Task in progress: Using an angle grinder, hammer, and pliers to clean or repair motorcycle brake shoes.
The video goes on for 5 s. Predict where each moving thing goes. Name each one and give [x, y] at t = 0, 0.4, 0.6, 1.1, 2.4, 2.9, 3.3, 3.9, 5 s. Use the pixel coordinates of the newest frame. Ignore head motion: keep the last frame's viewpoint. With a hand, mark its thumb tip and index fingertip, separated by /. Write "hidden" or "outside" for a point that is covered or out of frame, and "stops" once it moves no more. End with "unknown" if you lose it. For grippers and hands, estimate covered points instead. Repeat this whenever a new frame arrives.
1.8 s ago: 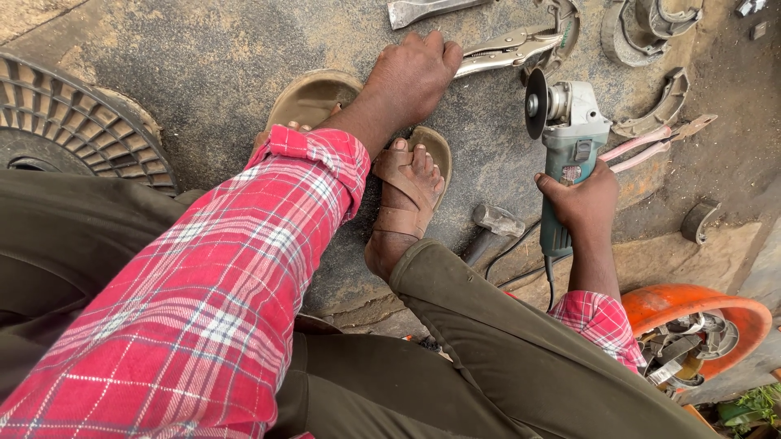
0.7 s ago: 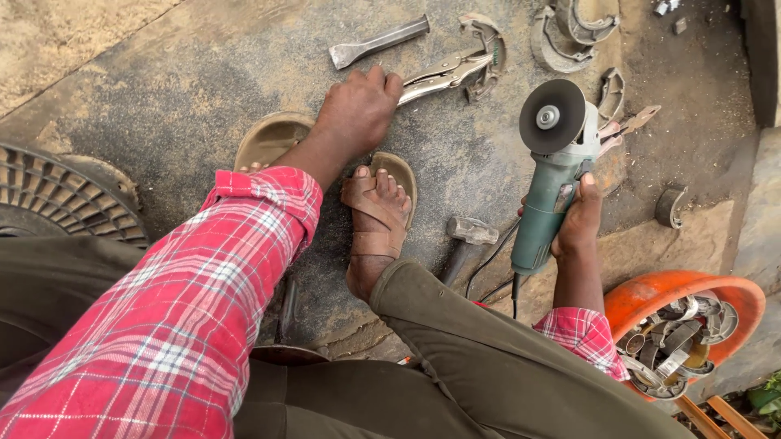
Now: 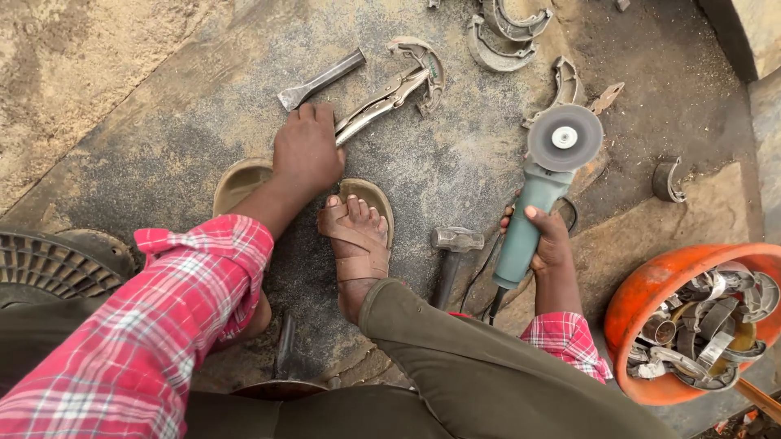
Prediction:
teal angle grinder: [543, 191] [580, 184] [585, 178] [578, 176] [594, 178] stops
silver locking pliers: [376, 107] [383, 91] [385, 98] [390, 107] [410, 167] [586, 303] [545, 295] stops
curved brake shoe with green mark: [428, 61] [421, 17] [425, 22] [430, 35] [419, 65] [440, 88] [426, 89] [405, 85] [405, 85]
steel chisel: [322, 79] [322, 79] [322, 79] [322, 79] [322, 79] [322, 79] [322, 79] [315, 49] [446, 59]
hammer with dark handle: [450, 261] [450, 261] [450, 261] [450, 261] [450, 261] [450, 261] [450, 261] [450, 261] [461, 234]
left hand: [339, 152]/[319, 115] [366, 164]/[364, 148] [368, 162]/[367, 149] [368, 176]/[365, 168] [390, 242]/[388, 231] [434, 71]/[452, 47] [413, 95]/[406, 74] [332, 84]/[317, 53] [477, 65]/[491, 52]
right hand: [525, 210]/[520, 193] [578, 189]/[556, 176] [583, 186]/[559, 171] [563, 174]/[556, 174] [409, 199]/[392, 180] [547, 334]/[552, 324] [501, 323]/[511, 311] [452, 273]/[475, 254] [450, 247]/[485, 227]

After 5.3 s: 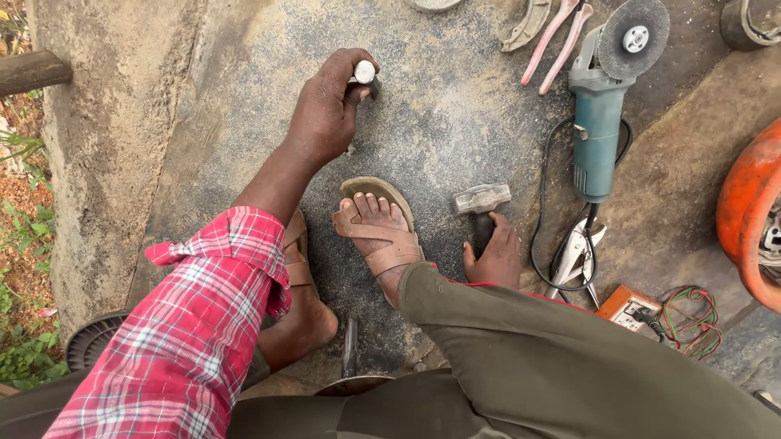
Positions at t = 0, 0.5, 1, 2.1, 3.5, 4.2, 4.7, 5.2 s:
steel chisel: [365, 76] [345, 75] [323, 86] [369, 84] [373, 82] [374, 74] [371, 72] [352, 73]
hammer with dark handle: [483, 223] [478, 215] [461, 223] [471, 223] [538, 208] [394, 149] [440, 152] [435, 167]
left hand: [370, 86]/[372, 64] [354, 93]/[352, 79] [328, 117]/[336, 98] [375, 100]/[377, 86] [372, 105]/[371, 102] [373, 98]/[373, 85] [366, 91]/[369, 89] [359, 91]/[357, 84]
right hand: [466, 245]/[495, 213] [461, 252]/[492, 222] [463, 254]/[490, 226] [466, 240]/[478, 233] [520, 242]/[473, 199] [408, 147]/[411, 178] [424, 173]/[431, 175] [442, 171]/[442, 200]

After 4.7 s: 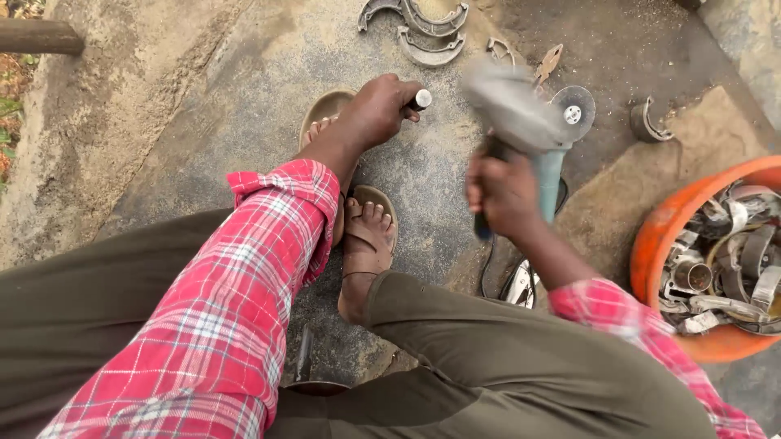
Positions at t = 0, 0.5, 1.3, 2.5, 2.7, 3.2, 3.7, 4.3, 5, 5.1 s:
steel chisel: [417, 101] [405, 99] [417, 110] [418, 108] [419, 108] [417, 95] [422, 101] [424, 104] [409, 114] [412, 99]
hammer with dark handle: [506, 137] [481, 164] [470, 149] [447, 160] [532, 138] [498, 131] [463, 150] [461, 148] [501, 166] [509, 158]
right hand: [483, 159]/[478, 170] [482, 172]/[473, 201] [481, 155]/[464, 193] [428, 188]/[449, 202] [480, 183]/[501, 195] [463, 165]/[477, 173] [438, 185]/[456, 193] [439, 185]/[454, 191] [471, 197]/[487, 203] [475, 191]/[491, 201]

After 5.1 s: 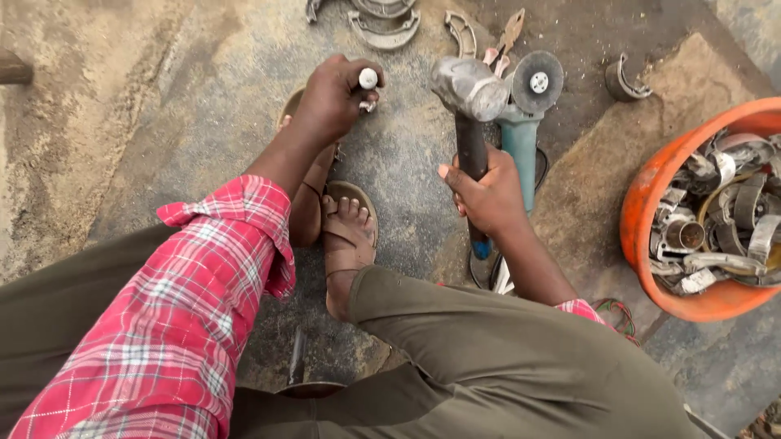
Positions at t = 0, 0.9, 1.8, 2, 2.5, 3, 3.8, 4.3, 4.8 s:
curved brake shoe with green mark: [364, 107] [364, 107] [364, 107] [364, 107] [364, 107] [364, 107] [364, 107] [364, 187] [399, 281]
steel chisel: [367, 82] [384, 110] [377, 97] [381, 97] [374, 94] [362, 66] [339, 106] [349, 163] [339, 195]
hammer with dark handle: [471, 132] [457, 156] [432, 123] [468, 119] [425, 113] [455, 184] [453, 228] stops
small metal fragment: hidden hidden hidden hidden hidden [408, 221] [432, 201] hidden hidden
left hand: [379, 99]/[379, 92] [389, 119]/[393, 102] [383, 113]/[389, 101] [379, 109]/[385, 99] [374, 106]/[383, 97] [377, 69]/[373, 54] [368, 107]/[363, 98] [374, 178]/[347, 171] [357, 222]/[341, 214]
right hand: [441, 170]/[458, 178] [435, 188]/[452, 193] [437, 137]/[435, 178] [478, 134]/[459, 172] [429, 130]/[430, 168] [449, 202]/[468, 196] [433, 205]/[437, 196] [432, 139]/[438, 118] [394, 269]/[402, 277]

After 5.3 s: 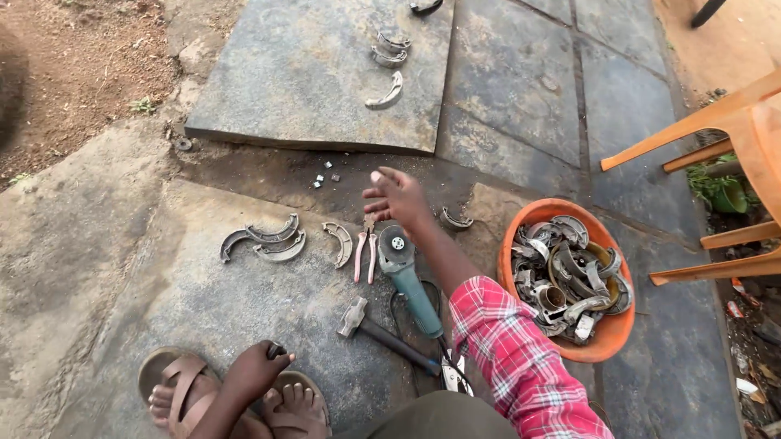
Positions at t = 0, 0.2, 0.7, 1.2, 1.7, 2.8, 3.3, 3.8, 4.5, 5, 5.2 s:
silver locking pliers: [454, 376] [454, 376] [454, 376] [454, 376] [454, 376] [454, 376] [458, 339] [529, 357] [612, 306] [478, 273] [400, 261]
steel chisel: [275, 351] [280, 353] [352, 367] [371, 377] [389, 386] stops
curved metal brake shoe: [344, 241] [344, 241] [344, 241] [344, 241] [337, 196] [254, 295] [243, 311] [210, 371] [229, 355] [245, 351] [244, 330]
left hand: [291, 357]/[273, 362] [298, 360]/[281, 357] [353, 377]/[343, 361] [138, 418]/[118, 376] [174, 391]/[157, 359] [266, 286]/[264, 282] [254, 306]/[248, 301] [214, 371]/[211, 365] [232, 360]/[229, 347] [243, 360]/[239, 341] [242, 336]/[238, 318]
right hand: [379, 174]/[378, 173] [332, 297]/[331, 270] [352, 384]/[359, 372] [375, 357]/[389, 350] [330, 209]/[337, 182] [430, 388]/[439, 362] [457, 386]/[471, 382] [536, 378]/[544, 369] [567, 352]/[567, 316] [474, 336]/[445, 274] [411, 320]/[373, 277]

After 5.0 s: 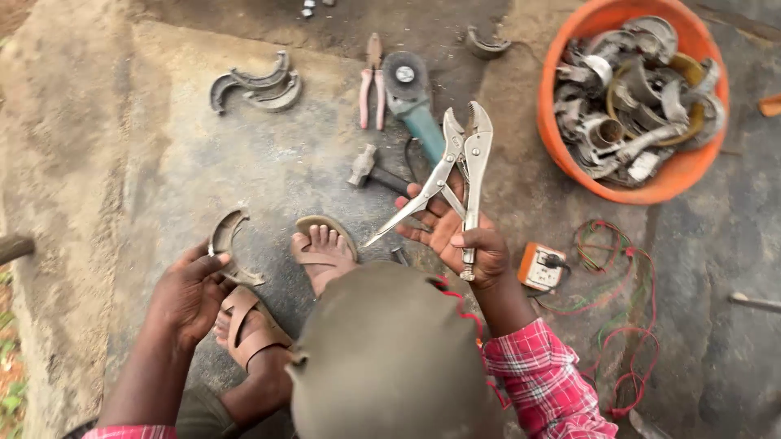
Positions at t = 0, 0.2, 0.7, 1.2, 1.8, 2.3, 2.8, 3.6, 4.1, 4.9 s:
silver locking pliers: [456, 177] [328, 164] [197, 171] [206, 165] [212, 162] [232, 172] [217, 158] [170, 134] [196, 148] [243, 158]
curved metal brake shoe: [223, 249] [192, 234] [148, 133] [156, 128] [177, 132] [208, 144] [145, 146] [145, 146] [145, 146] [206, 158]
left hand: [223, 257]/[223, 235] [212, 237]/[212, 214] [214, 158]/[222, 146] [231, 151]/[237, 142] [231, 154]/[234, 142] [245, 166]/[252, 159] [297, 175]/[291, 164] [234, 144]/[245, 130] [246, 149]/[254, 137] [208, 179]/[205, 172]
right hand: [461, 244]/[439, 161] [388, 223]/[346, 169] [311, 237]/[284, 213] [308, 234]/[299, 221] [318, 231]/[293, 214] [324, 231]/[307, 222] [297, 223]/[293, 172] [298, 205]/[309, 204] [312, 207]/[322, 207] [335, 223]/[311, 216]

